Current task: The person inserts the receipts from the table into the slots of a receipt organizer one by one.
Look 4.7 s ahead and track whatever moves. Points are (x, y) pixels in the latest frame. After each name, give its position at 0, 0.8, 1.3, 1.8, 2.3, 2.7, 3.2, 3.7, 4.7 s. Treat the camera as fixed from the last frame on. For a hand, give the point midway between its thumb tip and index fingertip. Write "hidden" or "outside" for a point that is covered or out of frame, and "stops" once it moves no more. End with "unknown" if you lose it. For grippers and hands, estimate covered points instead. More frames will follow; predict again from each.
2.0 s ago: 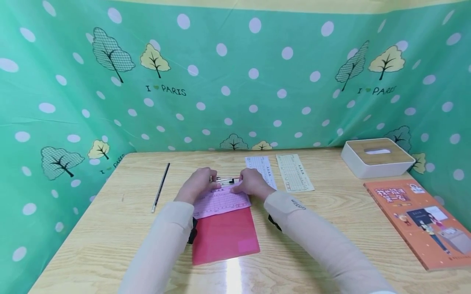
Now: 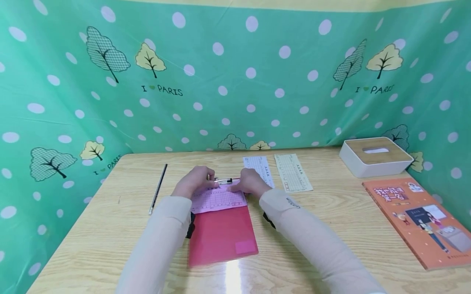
right hand: (231, 189) (231, 188) (231, 187) (235, 188) (236, 187) (237, 186) (242, 179) (257, 169) (265, 186)

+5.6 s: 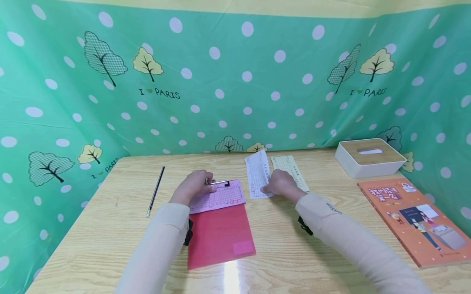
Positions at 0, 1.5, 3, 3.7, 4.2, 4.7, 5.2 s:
bluish white receipt: (258, 174) (266, 166) (229, 208) (220, 206) (218, 204) stops
right hand: (265, 192) (276, 174) (240, 200) (232, 197) (229, 197) stops

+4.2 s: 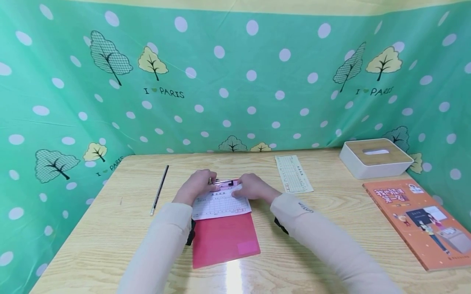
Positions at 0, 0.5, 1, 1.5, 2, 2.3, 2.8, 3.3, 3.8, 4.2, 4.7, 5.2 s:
right hand: (233, 196) (231, 197) (230, 195) (231, 193) (232, 192) (232, 191) (231, 192) (231, 191) (231, 190) (234, 192) (244, 193) (256, 177)

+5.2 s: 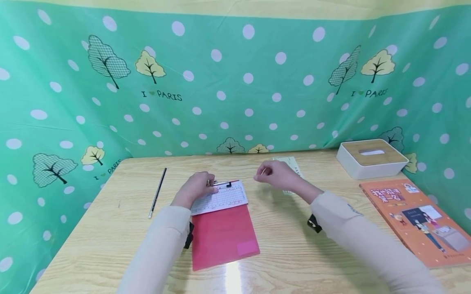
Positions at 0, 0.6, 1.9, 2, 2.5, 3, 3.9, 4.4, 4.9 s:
pale yellow receipt: (291, 169) (291, 169) (291, 175) (291, 174) (291, 174) (285, 169) (246, 198) (229, 205) (221, 206)
right hand: (254, 178) (291, 168) (299, 189) (300, 189) (305, 183) (306, 169) (266, 184) (242, 193) (236, 198)

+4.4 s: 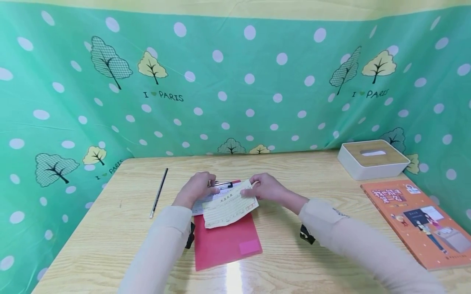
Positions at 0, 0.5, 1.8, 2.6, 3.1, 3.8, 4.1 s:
pale yellow receipt: (230, 205) (222, 206) (220, 205) (220, 205) (220, 204) (220, 203) (220, 200)
right hand: (243, 193) (237, 198) (234, 200) stops

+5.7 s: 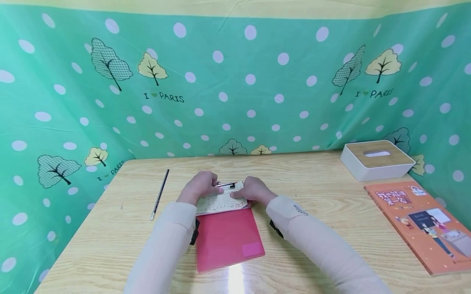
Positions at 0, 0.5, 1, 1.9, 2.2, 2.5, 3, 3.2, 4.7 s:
right hand: (235, 199) (235, 197) (242, 194) (239, 190) stops

